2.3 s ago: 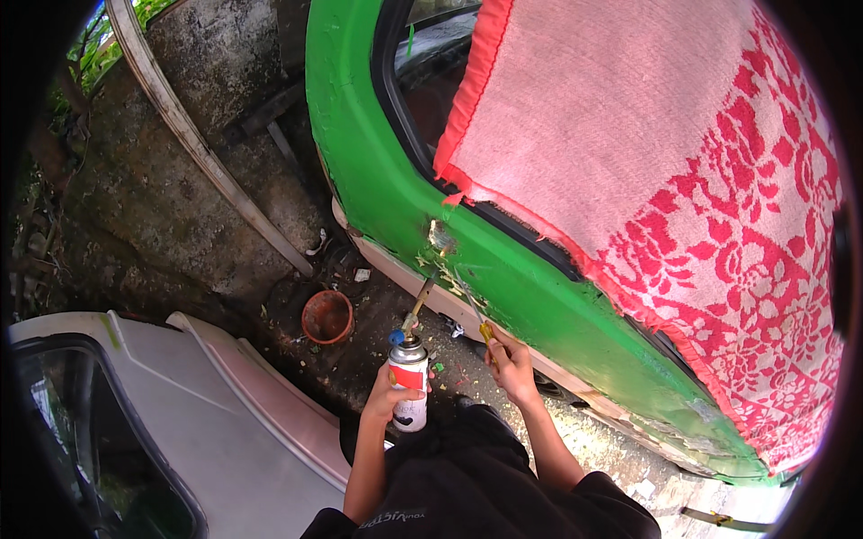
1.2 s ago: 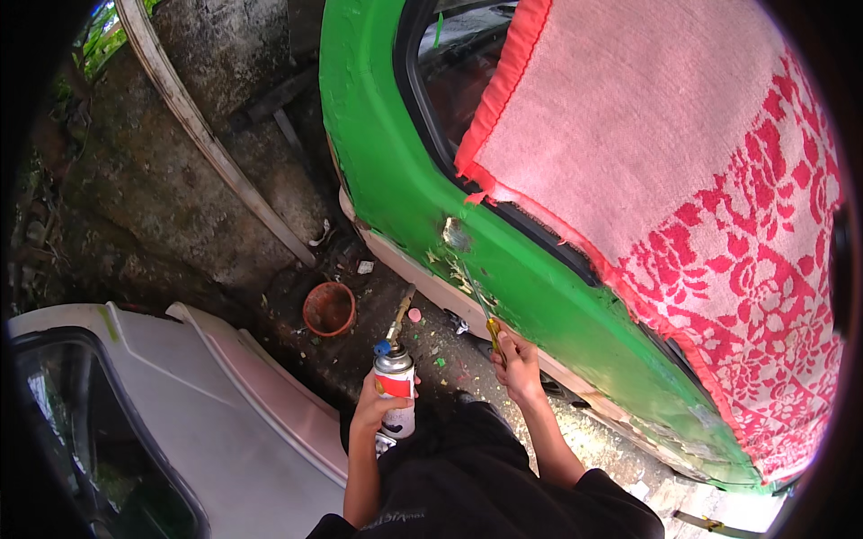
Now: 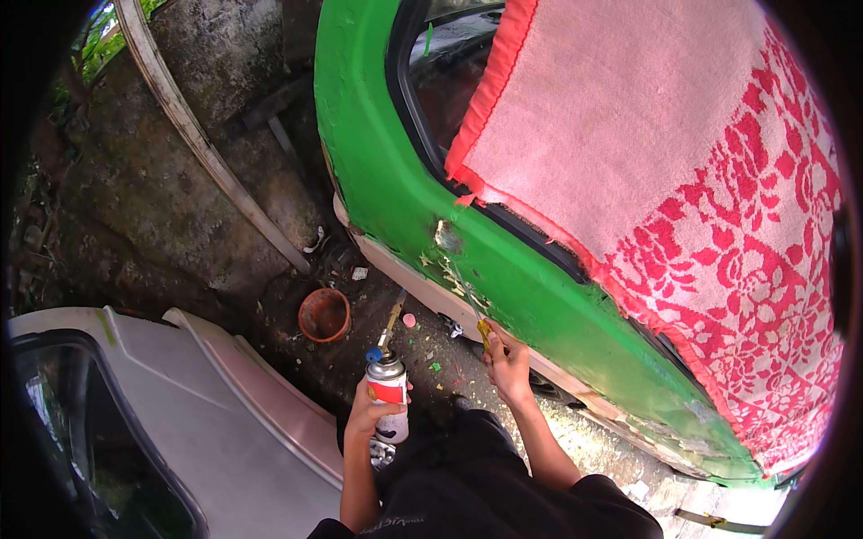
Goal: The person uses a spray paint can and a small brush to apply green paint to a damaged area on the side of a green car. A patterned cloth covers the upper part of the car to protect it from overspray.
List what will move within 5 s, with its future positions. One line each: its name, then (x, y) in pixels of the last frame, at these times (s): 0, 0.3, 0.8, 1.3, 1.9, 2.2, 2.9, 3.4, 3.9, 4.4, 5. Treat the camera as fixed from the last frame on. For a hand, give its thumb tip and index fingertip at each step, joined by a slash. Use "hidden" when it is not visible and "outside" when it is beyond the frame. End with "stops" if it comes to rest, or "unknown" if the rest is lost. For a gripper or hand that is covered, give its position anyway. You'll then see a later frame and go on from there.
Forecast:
white and red gas canister with torch nozzle: (387, 384) (406, 369) (410, 367) (395, 370) (377, 374) (366, 376) (376, 379) (378, 379) (380, 380) (382, 375) (386, 373)
left hand: (404, 410)/(399, 374) (419, 395)/(419, 359) (423, 391)/(422, 356) unknown

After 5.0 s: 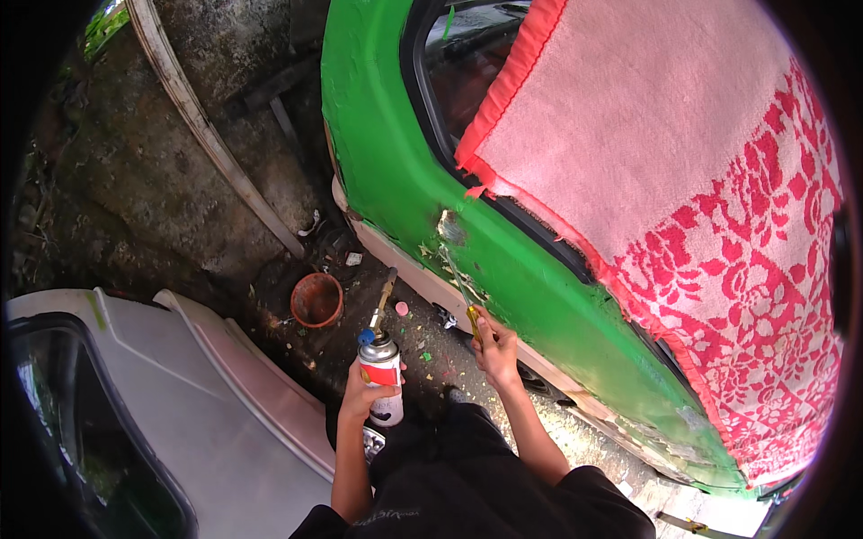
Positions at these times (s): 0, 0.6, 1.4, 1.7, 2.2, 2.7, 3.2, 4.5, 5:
white and red gas canister with torch nozzle: (380, 367) (407, 362) (369, 370) (356, 373) (367, 379) (370, 378) (371, 376) (379, 369) (402, 352)
left hand: (399, 396)/(390, 357) (418, 386)/(419, 349) unknown

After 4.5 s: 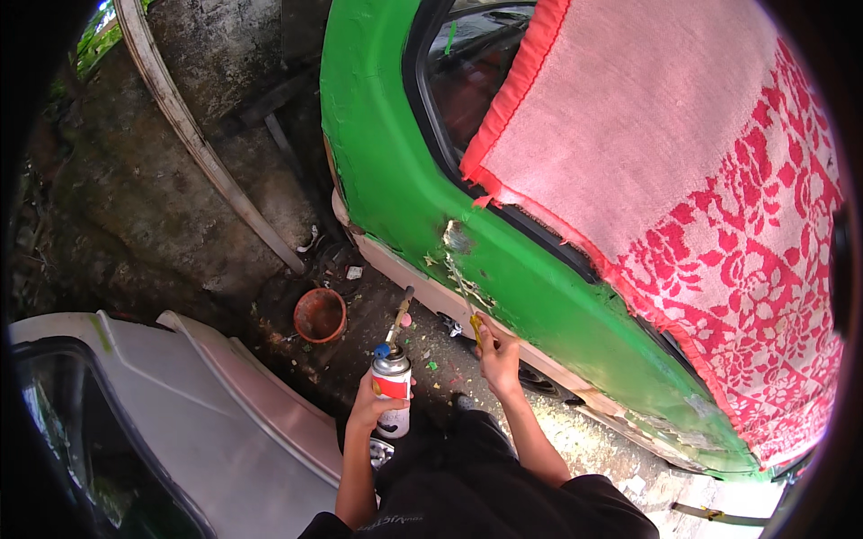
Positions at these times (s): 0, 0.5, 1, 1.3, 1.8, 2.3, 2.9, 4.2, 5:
white and red gas canister with torch nozzle: (391, 380) (413, 362) (393, 372) (368, 373) (369, 383) (374, 383) (375, 382) (382, 389) (411, 366)
yellow-handled scraper tool: (473, 317) (476, 320) (484, 325) (476, 314) (481, 320) (490, 323) (471, 317) (485, 321) (484, 321)
left hand: (408, 406)/(402, 369) (425, 387)/(422, 352) (408, 395)/(402, 360) (387, 396)/(377, 364) (389, 402)/(380, 370) (394, 405)/(384, 372) (395, 405)/(386, 372) (402, 412)/(393, 376) (428, 388)/(422, 352)
right hand: (485, 328)/(480, 316) (487, 333)/(482, 320) (490, 332)/(484, 319) (487, 329)/(482, 316) (488, 328)/(481, 316) (497, 344)/(495, 322) (486, 325)/(476, 339) (490, 321)/(481, 337) (493, 327)/(482, 325)

